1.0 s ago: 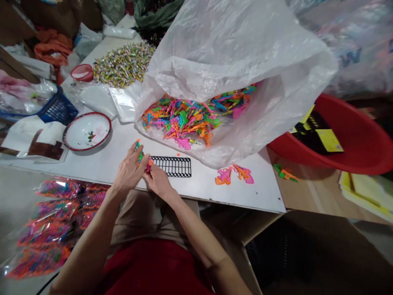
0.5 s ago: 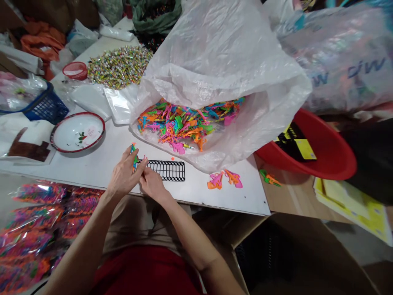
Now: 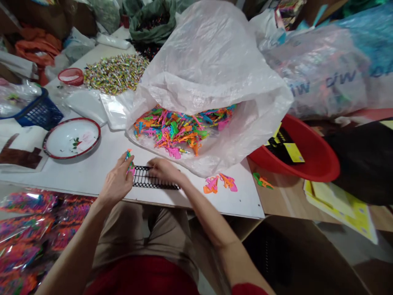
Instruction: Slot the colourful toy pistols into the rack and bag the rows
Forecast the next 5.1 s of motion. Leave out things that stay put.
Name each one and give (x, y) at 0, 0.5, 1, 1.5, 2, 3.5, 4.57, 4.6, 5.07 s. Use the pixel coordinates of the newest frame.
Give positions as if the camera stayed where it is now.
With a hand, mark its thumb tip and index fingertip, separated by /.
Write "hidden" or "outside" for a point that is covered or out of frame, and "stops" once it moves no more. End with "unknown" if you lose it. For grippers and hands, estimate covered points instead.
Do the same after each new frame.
black plastic rack with row of toy pistols: (149, 176) (145, 181) (142, 182) (139, 183) (139, 185) (138, 172) stops
pink toy pistol: (133, 170) (125, 174) (122, 174) (121, 175) (122, 175) hidden hidden hidden hidden
green and blue toy pistol: hidden (174, 125) (157, 141) (139, 160) (139, 163) (120, 160) hidden hidden hidden
orange toy pistol: hidden hidden hidden hidden hidden (145, 133) (125, 174) stops
left hand: (130, 170)/(132, 156) (121, 175)/(127, 157) (116, 177)/(125, 157) (116, 179)/(125, 157) (116, 181)/(126, 158) (116, 173)/(122, 157) (118, 171)/(122, 155) (118, 170)/(122, 155) (122, 168)/(122, 155)
right hand: (148, 170)/(146, 166) (177, 132)/(178, 123) (164, 129)/(164, 127) (148, 161)/(151, 159) (133, 169)/(130, 166) (157, 134)/(155, 133) (129, 183)/(125, 182) (129, 183)/(124, 182) (129, 179)/(125, 177)

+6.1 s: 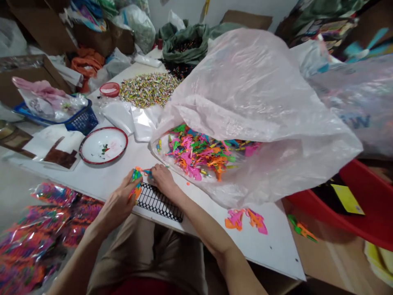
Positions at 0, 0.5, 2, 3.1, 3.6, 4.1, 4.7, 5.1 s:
black plastic rack with row of toy pistols: (152, 201) (153, 199) (154, 199) (156, 194) (158, 199) (157, 198) (161, 192) (161, 193)
blue and orange toy pistol: (147, 173) (157, 163) (142, 184) (143, 181) (143, 185) (143, 185) (146, 183) (146, 183)
green and pink toy pistol: hidden hidden hidden hidden (158, 202) (148, 198) (147, 194) (143, 193)
left hand: (134, 193)/(143, 177) (135, 192)/(143, 176) (136, 190)/(145, 175) (137, 190)/(145, 174) (138, 191)/(144, 172) (140, 192)/(144, 173) (140, 191)/(146, 171) (143, 189)/(146, 172)
right hand: (155, 174)/(154, 171) (158, 174)/(158, 171) (146, 182)/(146, 183) (175, 137)/(172, 140) (147, 208)/(146, 205) (144, 204)/(142, 202) stops

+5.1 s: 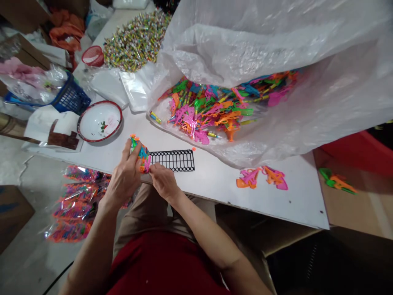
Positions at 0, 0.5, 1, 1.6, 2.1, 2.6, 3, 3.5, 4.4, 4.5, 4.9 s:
left hand: (140, 160)/(141, 142) (146, 162)/(141, 142) (143, 158)/(142, 142) (141, 156)/(143, 144) (141, 143)/(140, 134) (141, 139)/(141, 137) (140, 137)/(142, 134) (141, 138)/(143, 136) (142, 140)/(143, 139) stops
right hand: (151, 172)/(151, 172) (152, 173)/(149, 162) (149, 174)/(144, 168) (149, 174)/(144, 166) (148, 175)/(143, 166) (148, 176)/(141, 166) (147, 176)/(140, 167) (142, 177)/(137, 163) (181, 94)/(181, 97) (184, 108)/(184, 109) (169, 141)/(169, 140)

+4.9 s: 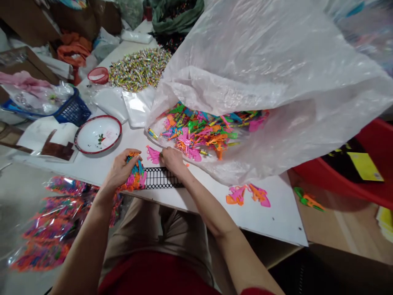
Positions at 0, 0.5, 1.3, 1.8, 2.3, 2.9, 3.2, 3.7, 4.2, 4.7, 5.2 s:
pink toy pistol with orange tip: (154, 155) (151, 165) (144, 169) (143, 174) (145, 176) (144, 173) (144, 177) (146, 176) hidden hidden hidden
orange and pink toy pistol: hidden hidden hidden hidden hidden hidden hidden hidden (174, 117) (154, 178) (152, 179)
left hand: (141, 154)/(141, 153) (142, 154)/(141, 152) (141, 155)/(141, 146) (147, 160)/(145, 148) (147, 160)/(146, 151) (147, 161)/(147, 152) (147, 163)/(148, 159) (145, 162)/(148, 157) (141, 156)/(144, 146) (142, 157)/(144, 150) (142, 157)/(145, 151)
right hand: (165, 156)/(165, 155) (151, 167)/(147, 165) (149, 169)/(147, 167) (148, 170)/(146, 167) (141, 191)/(143, 189) (150, 173)/(147, 169) (149, 173)/(147, 173) (177, 115)/(176, 116) (170, 133)/(170, 134) (149, 185)/(148, 185) (152, 185)/(149, 186)

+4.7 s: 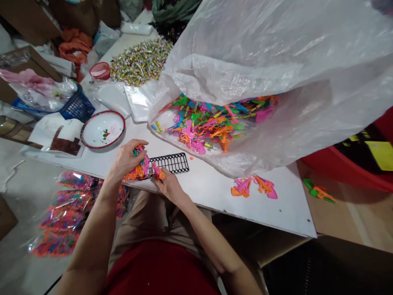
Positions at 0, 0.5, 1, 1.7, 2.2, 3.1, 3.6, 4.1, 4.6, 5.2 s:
orange and pink toy pistol: (157, 170) (156, 172) (149, 167) (147, 166) hidden hidden hidden hidden hidden hidden
blue toy pistol with orange trim: hidden hidden hidden hidden (167, 155) (148, 165) hidden hidden hidden hidden
blue and pink toy pistol: hidden hidden hidden hidden hidden hidden (177, 167) (154, 170) (154, 172) (155, 169)
right hand: (153, 177)/(152, 178) (156, 178)/(153, 179) (155, 180)/(148, 168) (186, 112)/(184, 115) (156, 162)/(153, 160) (180, 114)/(177, 115) (162, 175)/(161, 174) (160, 179)/(154, 178) (159, 183)/(153, 177) (193, 126)/(189, 127)

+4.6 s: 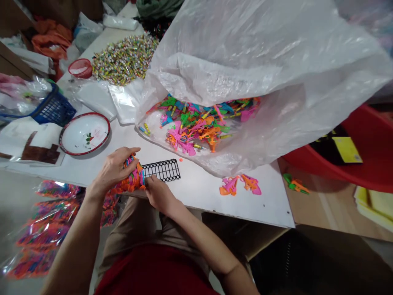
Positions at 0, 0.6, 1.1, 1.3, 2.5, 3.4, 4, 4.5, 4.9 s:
pink and orange toy pistol: hidden (177, 140) (163, 146) (161, 159) hidden hidden hidden hidden hidden
pink and orange toy pistol: hidden hidden hidden hidden (173, 143) (180, 162) (163, 171) (147, 175) (142, 175)
right hand: (148, 188)/(143, 182) (181, 128)/(178, 129) (155, 159)/(159, 159) (151, 163)/(152, 163) (172, 144)/(174, 145) (186, 170)/(177, 165) (160, 181)/(162, 175) (154, 186)/(148, 186) (153, 186)/(149, 184)

